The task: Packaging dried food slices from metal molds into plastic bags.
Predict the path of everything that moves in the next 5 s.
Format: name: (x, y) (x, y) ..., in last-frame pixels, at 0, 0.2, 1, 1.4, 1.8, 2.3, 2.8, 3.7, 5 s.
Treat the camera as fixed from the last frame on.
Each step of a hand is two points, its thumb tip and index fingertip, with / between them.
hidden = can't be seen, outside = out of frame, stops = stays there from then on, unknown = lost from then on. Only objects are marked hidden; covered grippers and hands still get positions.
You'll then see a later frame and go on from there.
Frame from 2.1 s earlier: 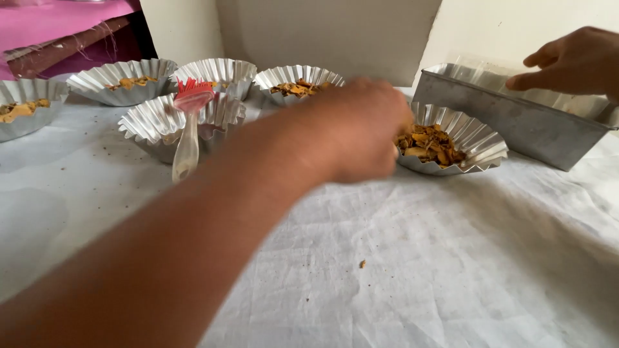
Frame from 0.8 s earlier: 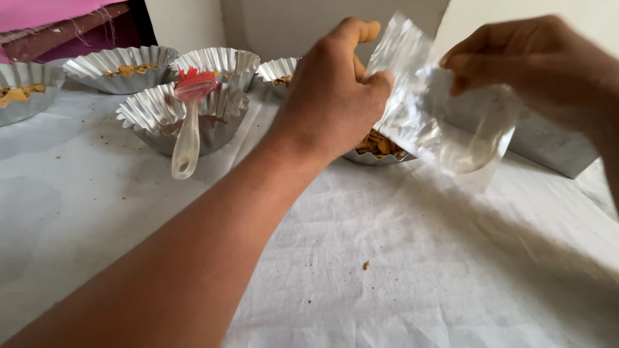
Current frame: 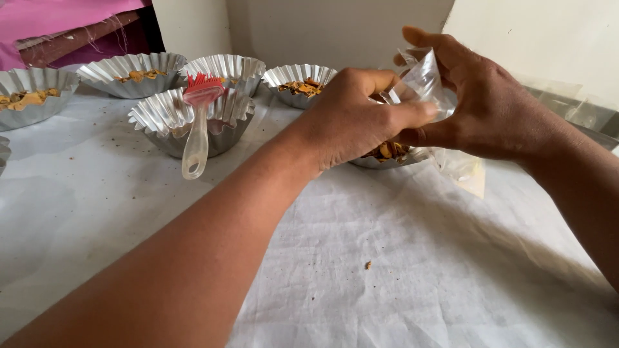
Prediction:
clear plastic bag: (437, 111) (437, 110) (455, 111) (450, 117) (446, 116) (441, 115) (439, 111) (459, 83) (443, 113)
dried orange-brown food slices: (387, 151) (387, 151) (393, 144) (388, 140) (376, 139) (381, 143) (381, 143) (381, 143) (395, 149)
left hand: (434, 108)/(420, 120) (424, 96)/(410, 118) (380, 160)/(364, 145) (368, 150)/(363, 140) (354, 118)/(356, 116) (405, 104)/(405, 76) (378, 78)/(388, 64) (356, 116)/(368, 108) (370, 155)/(362, 149)
right hand: (407, 138)/(408, 34) (403, 134)/(413, 51) (425, 138)/(423, 95) (423, 147)/(418, 104) (424, 150)/(426, 93) (418, 155)/(423, 79) (412, 145)/(414, 87) (426, 93)/(447, 61) (426, 142)/(427, 98)

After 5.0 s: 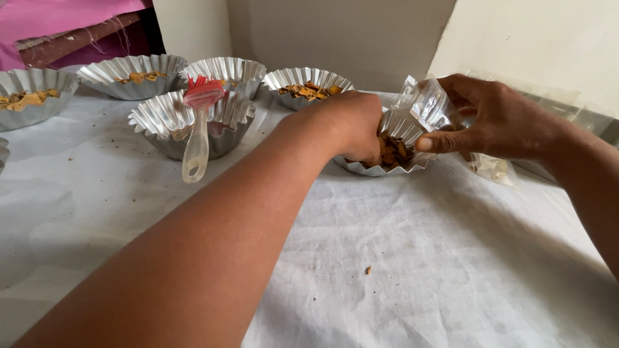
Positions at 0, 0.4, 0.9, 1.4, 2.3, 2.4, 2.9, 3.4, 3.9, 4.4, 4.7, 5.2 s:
clear plastic bag: (441, 118) (442, 118) (434, 117) (434, 119) (437, 104) (441, 102) (439, 109) (429, 106) (426, 89) (436, 101) (436, 105) (431, 108)
dried orange-brown food slices: (393, 153) (386, 150) (372, 139) (374, 149) (374, 149) (374, 149) (374, 149) (374, 149) (374, 149) (374, 149) (389, 158) (387, 152)
left hand: (369, 159)/(360, 153) (361, 115)/(371, 122) (391, 75)/(382, 88) (384, 92)/(381, 56) (402, 40)/(384, 68) (420, 34)/(366, 85) (444, 50)/(387, 108) (425, 95)/(407, 114) (455, 95)/(439, 118) (409, 160)/(392, 142) (376, 160)/(359, 152) (371, 156)/(403, 111)
right hand: (424, 146)/(425, 103) (422, 148)/(426, 103) (404, 153)/(412, 91) (403, 154)/(407, 98) (403, 131)/(430, 69) (405, 124)/(435, 71) (401, 133)/(440, 100) (408, 144)/(423, 51) (408, 136)/(419, 83) (419, 129)/(427, 83) (422, 136)/(429, 90) (423, 142)/(425, 92)

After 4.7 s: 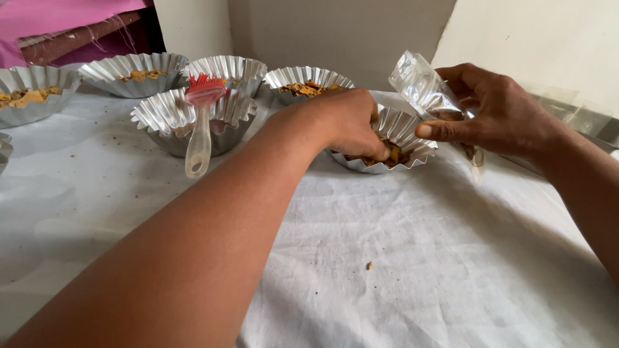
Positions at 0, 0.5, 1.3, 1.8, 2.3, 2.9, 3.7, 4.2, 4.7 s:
clear plastic bag: (437, 102) (432, 105) (434, 104) (435, 109) (433, 106) (425, 105) (453, 84) (435, 98) (431, 103)
dried orange-brown food slices: (391, 155) (388, 149) (374, 147) (374, 147) (374, 147) (374, 147) (374, 147) (374, 147) (383, 153)
left hand: (377, 157)/(359, 149) (372, 153)/(404, 109) (401, 48)/(398, 64) (389, 99)/(378, 89) (391, 98)/(391, 97) (386, 101)/(379, 105) (341, 130)/(338, 103) (342, 128)/(343, 128) (353, 158)/(351, 153)
right hand: (423, 133)/(430, 87) (424, 140)/(426, 89) (417, 137)/(429, 86) (412, 145)/(426, 78) (410, 143)/(424, 77) (410, 145)/(419, 72) (437, 113)/(452, 64) (420, 131)/(426, 83) (418, 135)/(422, 87)

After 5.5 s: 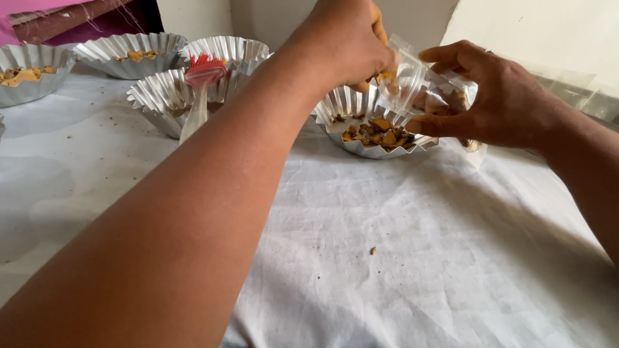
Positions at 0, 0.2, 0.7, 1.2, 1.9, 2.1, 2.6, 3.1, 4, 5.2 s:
clear plastic bag: (433, 94) (433, 92) (432, 91) (427, 88) (434, 72) (470, 56) (454, 69) (443, 86) (436, 97) (436, 91)
dried orange-brown food slices: (377, 134) (377, 134) (377, 134) (377, 134) (377, 134) (377, 134) (360, 131) (381, 133) (372, 133) (372, 133)
left hand: (389, 61)/(382, 66) (401, 42)/(369, 54) (364, 62)/(362, 24) (394, 73)/(376, 60) (413, 39)/(399, 68) (370, 90)/(384, 97) (363, 127)/(363, 125) (358, 135)/(351, 126) (395, 66)/(388, 66) (366, 75)/(410, 65)
right hand: (418, 129)/(427, 60) (417, 129)/(430, 59) (415, 123)/(424, 68) (417, 132)/(421, 57) (423, 112)/(428, 60) (454, 74)/(467, 49) (435, 93)/(450, 57) (429, 114)/(433, 73) (414, 133)/(423, 74) (414, 123)/(424, 75)

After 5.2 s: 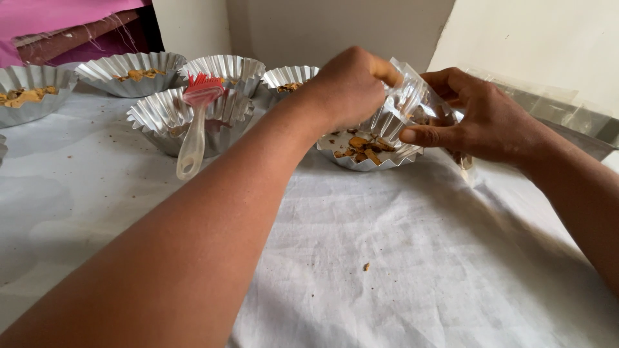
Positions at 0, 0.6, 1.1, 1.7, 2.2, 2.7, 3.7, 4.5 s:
clear plastic bag: (427, 108) (436, 97) (440, 93) (439, 97) (434, 99) (432, 103) (423, 110) (422, 100)
dried orange-brown food slices: (364, 149) (358, 154) (356, 158) (352, 152) (353, 155) (354, 152) (377, 92) (436, 113)
left hand: (359, 93)/(402, 83) (354, 127)/(357, 138) (365, 139)/(364, 148) (341, 115)/(342, 108) (340, 150)/(338, 152) (337, 142)/(342, 141) (373, 79)/(378, 73) (384, 78)/(392, 87)
right hand: (406, 139)/(415, 92) (419, 123)/(430, 85) (421, 118)/(433, 83) (420, 120)/(432, 83) (418, 125)/(427, 89) (417, 129)/(426, 91) (403, 146)/(417, 84) (411, 136)/(422, 81)

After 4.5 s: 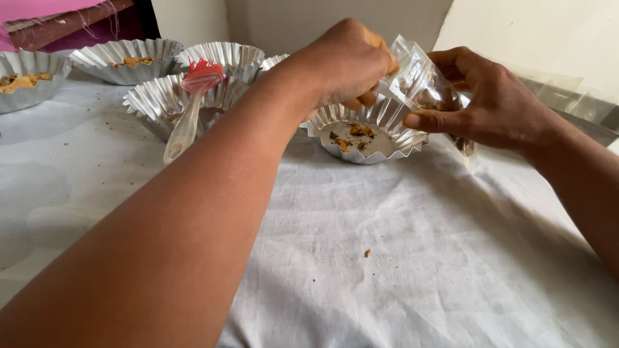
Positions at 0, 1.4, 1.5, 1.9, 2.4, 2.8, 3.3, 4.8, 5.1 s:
clear plastic bag: (426, 89) (449, 82) (448, 83) (450, 83) (448, 84) (447, 84) (432, 91) (429, 96) (424, 93)
dried orange-brown food slices: (440, 102) (474, 141) (473, 144) (474, 144) (476, 144) (474, 145) hidden hidden hidden
left hand: (387, 66)/(395, 76) (342, 125)/(351, 161) (337, 130)/(343, 116) (335, 100)/(334, 103) (365, 132)/(356, 137) (350, 132)/(351, 136) (365, 56)/(361, 66) (352, 125)/(356, 124) (418, 56)/(407, 57)
right hand: (414, 125)/(425, 69) (412, 102)/(437, 60) (411, 104)/(434, 61) (412, 105)/(435, 60) (412, 106)/(434, 61) (411, 108)/(432, 63) (400, 124)/(420, 71) (406, 137)/(427, 37) (402, 134)/(426, 37)

